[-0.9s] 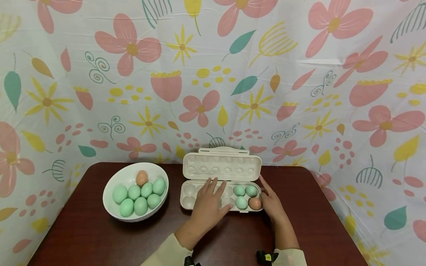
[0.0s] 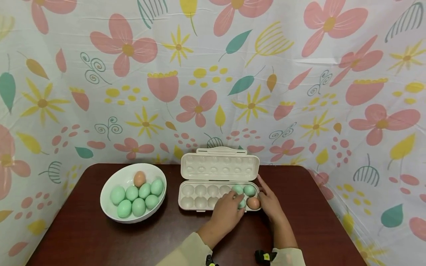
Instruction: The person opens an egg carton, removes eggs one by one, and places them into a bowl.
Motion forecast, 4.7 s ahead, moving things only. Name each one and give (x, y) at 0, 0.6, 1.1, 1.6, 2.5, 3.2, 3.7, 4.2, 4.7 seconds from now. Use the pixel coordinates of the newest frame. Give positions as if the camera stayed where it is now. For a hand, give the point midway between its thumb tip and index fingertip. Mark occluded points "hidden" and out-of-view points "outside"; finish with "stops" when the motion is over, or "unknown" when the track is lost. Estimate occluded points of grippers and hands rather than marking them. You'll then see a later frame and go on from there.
mint green egg: (242, 203) (243, 203) (242, 203) (242, 203) (242, 200) (225, 190) (205, 185) (190, 181) (165, 176)

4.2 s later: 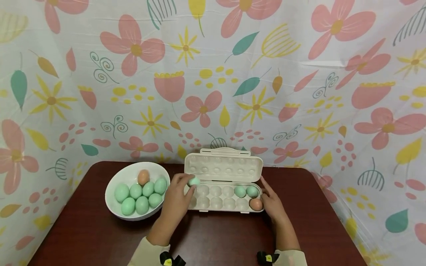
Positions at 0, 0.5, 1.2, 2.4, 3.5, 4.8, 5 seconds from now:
mint green egg: (194, 181) (169, 175) (159, 182) (159, 185) stops
left hand: (202, 182) (177, 173) (167, 178) (168, 184) (168, 182) (167, 170) (168, 169)

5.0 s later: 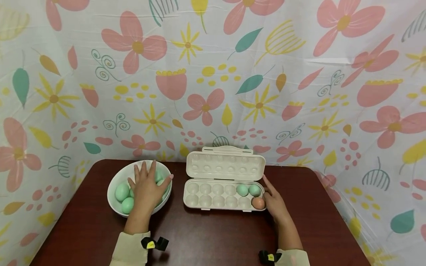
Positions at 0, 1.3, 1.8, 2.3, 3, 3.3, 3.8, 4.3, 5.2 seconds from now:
mint green egg: (242, 190) (242, 190) (242, 190) (246, 191) (245, 191) (245, 191) (246, 191) (246, 188) (223, 178)
left hand: (170, 168) (224, 180) (244, 186) (257, 190) (251, 189) (250, 189) (252, 189) (255, 188) (233, 178)

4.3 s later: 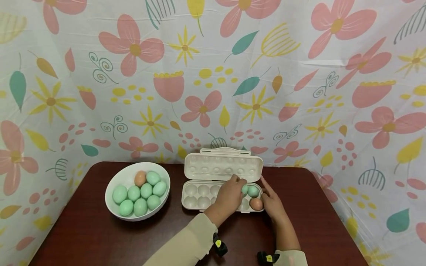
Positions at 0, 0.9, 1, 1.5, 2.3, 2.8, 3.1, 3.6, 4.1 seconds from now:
mint green egg: (244, 189) (221, 179) (218, 178) (196, 175) (157, 170) (137, 173) (129, 176) stops
left hand: (252, 188) (231, 179) (228, 178) (205, 175) (165, 169) (145, 169) (137, 173) (135, 176) (136, 177)

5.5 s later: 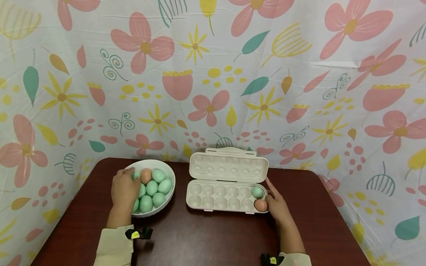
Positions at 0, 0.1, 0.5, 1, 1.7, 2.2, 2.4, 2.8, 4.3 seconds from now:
left hand: (143, 173) (143, 172) (149, 167) (156, 165) (167, 168) (184, 171) (194, 172) (216, 177) (271, 206)

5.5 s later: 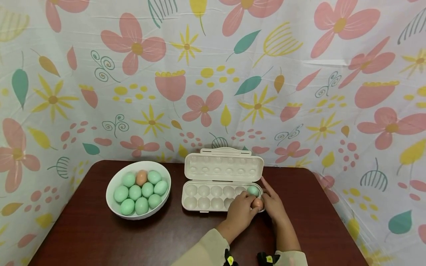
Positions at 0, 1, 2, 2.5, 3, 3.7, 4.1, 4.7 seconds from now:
brown egg: (257, 204) (256, 200) (239, 189) (230, 184) (215, 177) (178, 173) (161, 172) (145, 175)
left hand: (266, 204) (265, 200) (247, 188) (237, 183) (222, 177) (186, 172) (168, 171) (152, 173)

